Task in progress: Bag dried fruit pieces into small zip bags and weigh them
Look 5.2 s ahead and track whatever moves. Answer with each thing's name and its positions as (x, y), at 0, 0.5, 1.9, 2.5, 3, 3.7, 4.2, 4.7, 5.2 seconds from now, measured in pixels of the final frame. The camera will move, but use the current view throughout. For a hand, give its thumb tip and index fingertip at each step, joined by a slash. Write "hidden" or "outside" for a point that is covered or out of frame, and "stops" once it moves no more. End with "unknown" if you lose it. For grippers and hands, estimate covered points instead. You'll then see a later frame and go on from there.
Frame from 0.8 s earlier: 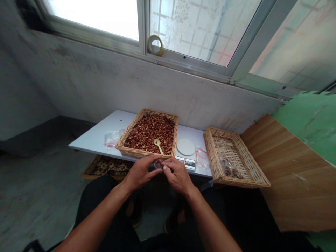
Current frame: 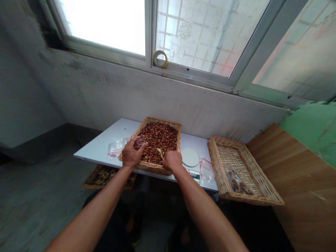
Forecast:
small clear zip bag: (139, 143) (141, 145) (139, 145) (142, 147) (141, 146) (142, 147) (143, 147) stops
pale yellow plastic spoon: (160, 152) (162, 135) (153, 149) (151, 143) (164, 149) (159, 153) (157, 140) (162, 150) hidden
left hand: (147, 143)/(141, 137) (147, 145)/(143, 139) (147, 145)/(140, 138) (149, 149)/(144, 140) (148, 146)/(143, 140) (149, 147)/(143, 140) (150, 149)/(145, 141) (150, 149)/(145, 141) (150, 153)/(147, 141)
right hand: (164, 158)/(167, 159) (167, 136)/(165, 136) (159, 151)/(155, 150) (157, 143)/(153, 143) (168, 147)/(165, 149) (164, 151)/(161, 155) (163, 142)/(160, 141) (165, 150)/(163, 149) (152, 146)/(150, 146)

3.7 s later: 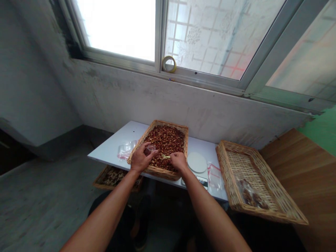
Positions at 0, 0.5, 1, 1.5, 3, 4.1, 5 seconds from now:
small clear zip bag: (149, 150) (151, 150) (151, 151) (152, 152) (200, 165) (202, 156) (164, 152)
pale yellow plastic spoon: (166, 157) (164, 144) (169, 155) hidden (171, 160) stops
left hand: (156, 150)/(151, 143) (157, 152)/(152, 144) (157, 153)/(153, 144) (158, 157)/(154, 144) (158, 152)/(155, 148) (160, 154)/(158, 151) (165, 146)/(162, 147)
right hand: (171, 156)/(169, 160) (171, 146)/(167, 145) (172, 155)/(170, 153) (159, 150)/(158, 150) (219, 167)/(217, 167) (200, 154)/(199, 154) (170, 150)/(171, 153)

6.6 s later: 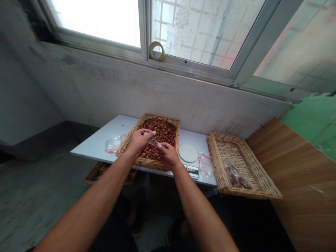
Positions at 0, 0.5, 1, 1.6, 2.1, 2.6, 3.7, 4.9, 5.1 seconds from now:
small clear zip bag: (153, 141) (153, 141) (153, 142) (161, 140) (186, 145) (190, 154) (190, 154) (231, 171) (232, 174)
left hand: (157, 132)/(153, 133) (153, 137)/(153, 132) (152, 138)/(152, 134) (161, 145)/(158, 138) (157, 145)/(156, 143) (154, 148)/(153, 146) stops
right hand: (159, 144)/(159, 146) (157, 144)/(157, 146) (156, 144)/(157, 146) (169, 138)/(170, 140) (190, 141)/(190, 141) (204, 158)/(204, 157) (198, 155)/(199, 158) (232, 174)/(233, 172) (212, 176)/(210, 170)

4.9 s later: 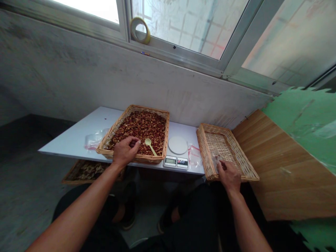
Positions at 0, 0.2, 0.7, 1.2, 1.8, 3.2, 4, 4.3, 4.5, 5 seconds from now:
small clear zip bag: hidden hidden (194, 163) (195, 167) (171, 183) (162, 194) (167, 195) (168, 190) (168, 193) (167, 194)
left hand: (140, 141)/(139, 141) (140, 142)/(139, 141) (140, 142)/(139, 142) (146, 149)/(146, 148) (167, 176)/(165, 169) (166, 192)/(159, 197) (171, 204)/(171, 199) (167, 196)/(170, 199) (163, 197)/(163, 203) (163, 195)/(161, 203)
right hand: (219, 163)/(219, 161) (200, 167)/(199, 161) (198, 175)/(196, 170) (201, 176)/(199, 174) (178, 192)/(175, 194) (177, 191)/(177, 186) (172, 195)/(169, 197) (170, 196)/(167, 196) (174, 195)/(170, 196) (173, 196)/(169, 196)

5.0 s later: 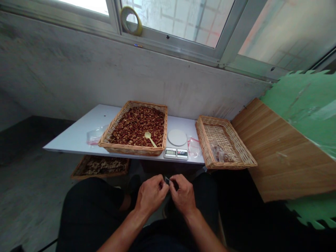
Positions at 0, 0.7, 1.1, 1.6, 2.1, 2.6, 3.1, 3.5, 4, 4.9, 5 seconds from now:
pale yellow plastic spoon: (150, 139) (150, 139) (150, 139) (150, 139) (150, 139) (150, 139) (150, 139) (149, 138) (153, 130) (158, 136) (157, 135)
small clear zip bag: (167, 181) (163, 184) (164, 183) (162, 185) (161, 190) (156, 185) (146, 157) (129, 130) stops
left hand: (164, 182)/(163, 189) (163, 189)/(159, 170) (159, 184)/(157, 180) (157, 184)/(156, 181) (163, 198)/(166, 173) (161, 190)/(163, 175) (149, 159)/(150, 148) (134, 130)/(130, 123) (133, 132)/(128, 125) stops
right hand: (173, 182)/(169, 182) (170, 181)/(172, 182) (171, 181)/(174, 182) (169, 184)/(167, 180) (166, 189)/(161, 184) (166, 191)/(158, 188) (158, 161)/(154, 153) (151, 143)/(156, 142) (158, 132)/(159, 133) (163, 137)/(161, 139) (162, 136)/(160, 139)

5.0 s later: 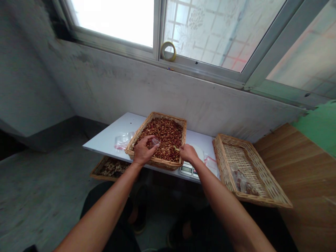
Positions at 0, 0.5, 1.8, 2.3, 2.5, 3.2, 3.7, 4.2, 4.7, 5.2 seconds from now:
pale yellow plastic spoon: (177, 149) (174, 148) (172, 145) (163, 143) (161, 143) (172, 149) (171, 149) (171, 143) (167, 135) (158, 139)
small clear zip bag: (153, 143) (153, 144) (155, 145) (154, 145) (153, 145) (149, 138) (147, 138) (147, 136) (151, 141) (152, 143)
left hand: (158, 145)/(155, 137) (158, 146)/(155, 137) (160, 148)/(156, 138) (160, 148)/(156, 137) (159, 147)/(156, 137) (154, 139)/(152, 133) (150, 137)/(150, 133) (147, 135)/(150, 133) (157, 143)/(154, 135) (160, 145)/(156, 138)
right hand: (181, 151)/(179, 153) (176, 149)/(175, 151) (174, 146)/(173, 147) (170, 143)/(167, 146) (167, 144)/(166, 146) (175, 150)/(175, 152) (175, 149)/(173, 153) (176, 145)/(174, 147) (174, 137)/(170, 138) (163, 144)/(163, 146)

